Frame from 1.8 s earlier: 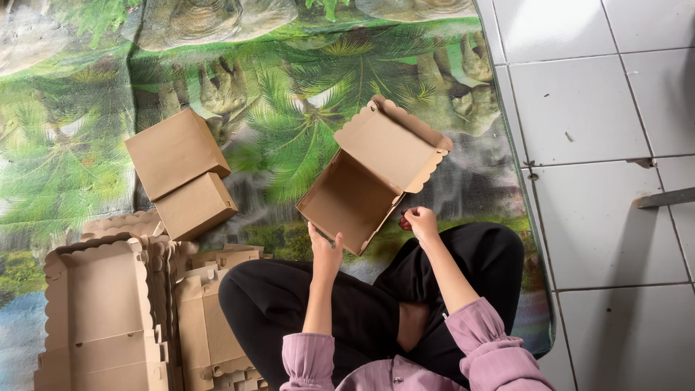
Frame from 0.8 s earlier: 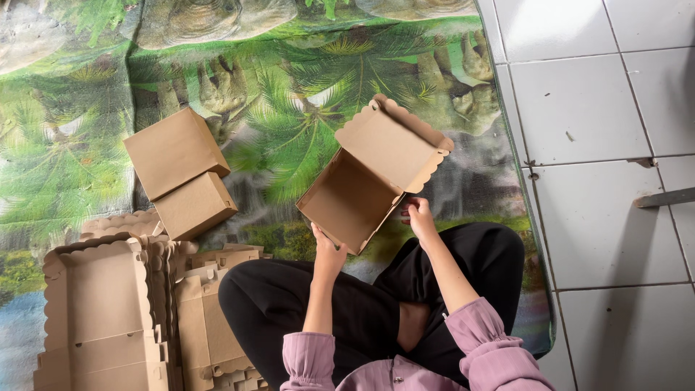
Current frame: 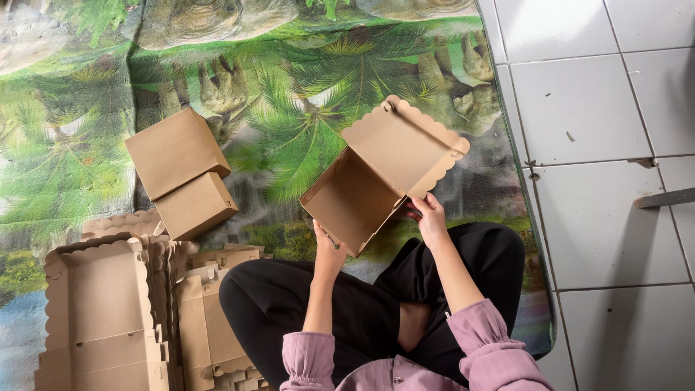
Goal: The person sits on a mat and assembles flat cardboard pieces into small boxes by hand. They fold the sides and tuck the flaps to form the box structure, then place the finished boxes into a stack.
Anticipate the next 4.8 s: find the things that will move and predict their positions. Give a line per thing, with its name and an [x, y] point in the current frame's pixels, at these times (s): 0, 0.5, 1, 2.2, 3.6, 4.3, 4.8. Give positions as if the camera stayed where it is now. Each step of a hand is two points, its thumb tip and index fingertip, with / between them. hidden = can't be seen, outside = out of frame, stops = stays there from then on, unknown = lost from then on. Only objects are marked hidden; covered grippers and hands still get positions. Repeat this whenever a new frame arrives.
brown cardboard box with scalloped lid: [378, 174] [375, 171] [345, 202] [346, 202] [379, 198] [381, 172] [384, 171]
left hand: [342, 246]/[313, 220] [344, 241]/[312, 215] [313, 230]/[314, 223] [323, 225]/[313, 231] [335, 249]/[313, 225] [342, 248]/[345, 227] [355, 248]/[366, 224]
right hand: [413, 198]/[416, 189] [410, 202]/[414, 188] [409, 211]/[397, 204] [412, 211]/[394, 203] [382, 239]/[381, 253] [388, 231]/[401, 210] [384, 234]/[386, 220]

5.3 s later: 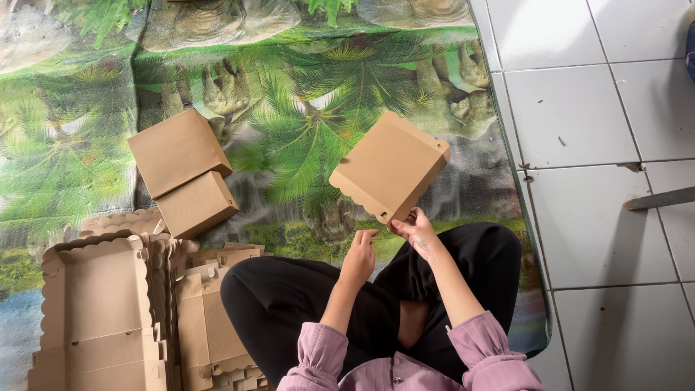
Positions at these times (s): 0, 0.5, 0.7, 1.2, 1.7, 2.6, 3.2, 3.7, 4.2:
brown cardboard box with scalloped lid: [390, 167] [389, 170] [387, 176] [386, 182] [382, 185] [379, 190] [374, 199] stops
left hand: [367, 250]/[378, 232] [371, 244]/[374, 230] [380, 245]/[374, 232] [380, 245]/[382, 238] [371, 240]/[373, 237] [375, 250]/[375, 249] [373, 251]/[371, 249] stops
right hand: [390, 220]/[402, 210] [389, 229]/[396, 213] [387, 237]/[391, 216] [389, 242]/[393, 218] [385, 244]/[390, 220] [386, 243]/[392, 239] [390, 248]/[394, 245] [388, 250]/[390, 248] [387, 252]/[387, 247]

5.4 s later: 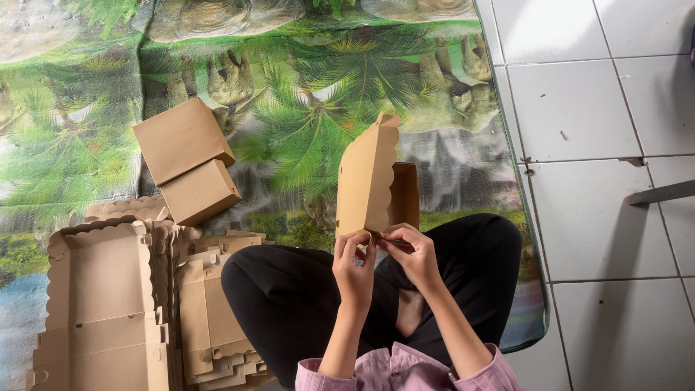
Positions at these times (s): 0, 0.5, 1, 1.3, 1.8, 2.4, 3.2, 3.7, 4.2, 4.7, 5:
left hand: [373, 240]/[369, 238] [381, 242]/[377, 240] [375, 242]/[372, 238] [373, 243]/[370, 240] [375, 241]/[372, 241] [377, 242]/[369, 244] [382, 239]/[356, 211] stops

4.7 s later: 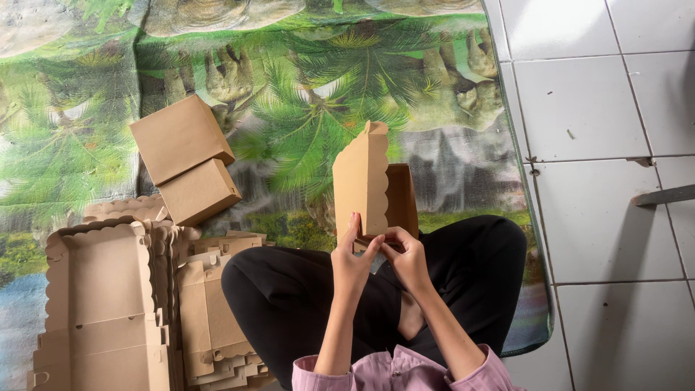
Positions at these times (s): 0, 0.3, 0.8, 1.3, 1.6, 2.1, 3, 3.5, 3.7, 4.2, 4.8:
brown cardboard box with scalloped lid: [372, 188] [371, 189] [371, 188] [370, 188] [371, 188] [369, 189] [368, 189] [368, 192] [368, 193] [367, 189] [377, 211]
left hand: [383, 237]/[355, 211] [383, 237]/[356, 211] [377, 239]/[351, 212] [378, 239]/[351, 211] [381, 239]/[354, 213] [379, 240]/[352, 212] [352, 250]/[353, 256] [355, 244]/[370, 237] [348, 249]/[362, 238] [335, 225]/[345, 220] [314, 225]/[326, 224]
right hand: [374, 243]/[376, 241] [376, 242]/[377, 241] [370, 243]/[373, 246] [370, 243]/[374, 246] [371, 243]/[375, 242] [371, 242]/[373, 243] [373, 237]/[389, 225] [366, 248]/[387, 220] [376, 244]/[391, 220] [403, 229]/[403, 218] [415, 205]/[449, 184]

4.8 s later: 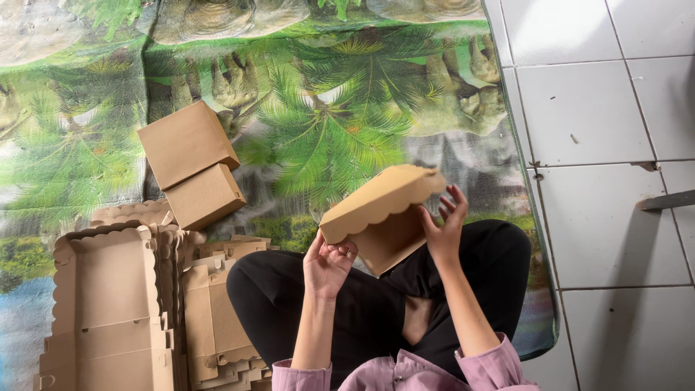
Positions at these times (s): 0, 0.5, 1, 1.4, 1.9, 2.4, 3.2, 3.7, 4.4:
brown cardboard box with scalloped lid: [382, 214] [383, 214] [372, 197] [362, 191] [361, 181] [360, 184] [347, 216] [354, 215] [356, 210]
left hand: [319, 228]/[331, 227] [291, 232]/[328, 210] [394, 231]/[389, 213] [373, 199]/[369, 191] [358, 143]/[346, 131] [355, 159]/[346, 156] [398, 222]/[397, 224] [404, 241]/[399, 248] [390, 242]/[384, 245]
right hand: [419, 208]/[454, 188] [436, 194]/[438, 189] [410, 198]/[410, 196] [392, 196]/[389, 191] [381, 149]/[385, 150] [409, 217]/[412, 205] [413, 229]/[412, 212] [416, 229]/[416, 228] [413, 238]/[410, 230]

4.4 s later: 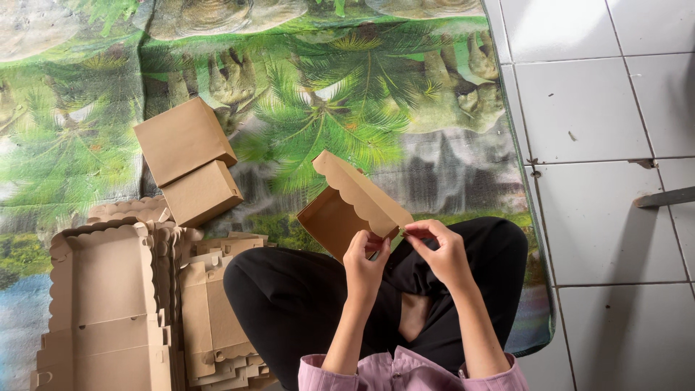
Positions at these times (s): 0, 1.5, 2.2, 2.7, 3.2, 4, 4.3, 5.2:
brown cardboard box with scalloped lid: [353, 209] [352, 208] [355, 205] [357, 207] [358, 202] [370, 198] [371, 201] [375, 205]
left hand: [387, 240]/[381, 244] [389, 237]/[386, 239] [398, 232]/[397, 233] [397, 235]/[397, 236] [397, 233]/[384, 229] [382, 229]/[381, 231] [392, 235]/[384, 237] [404, 241]/[393, 238]
right hand: [410, 237]/[407, 229] [397, 237]/[401, 229] [409, 229]/[416, 225] [407, 233]/[409, 234] [397, 241]/[391, 234] [408, 238]/[399, 221] [405, 240]/[398, 221] [407, 251]/[419, 211]

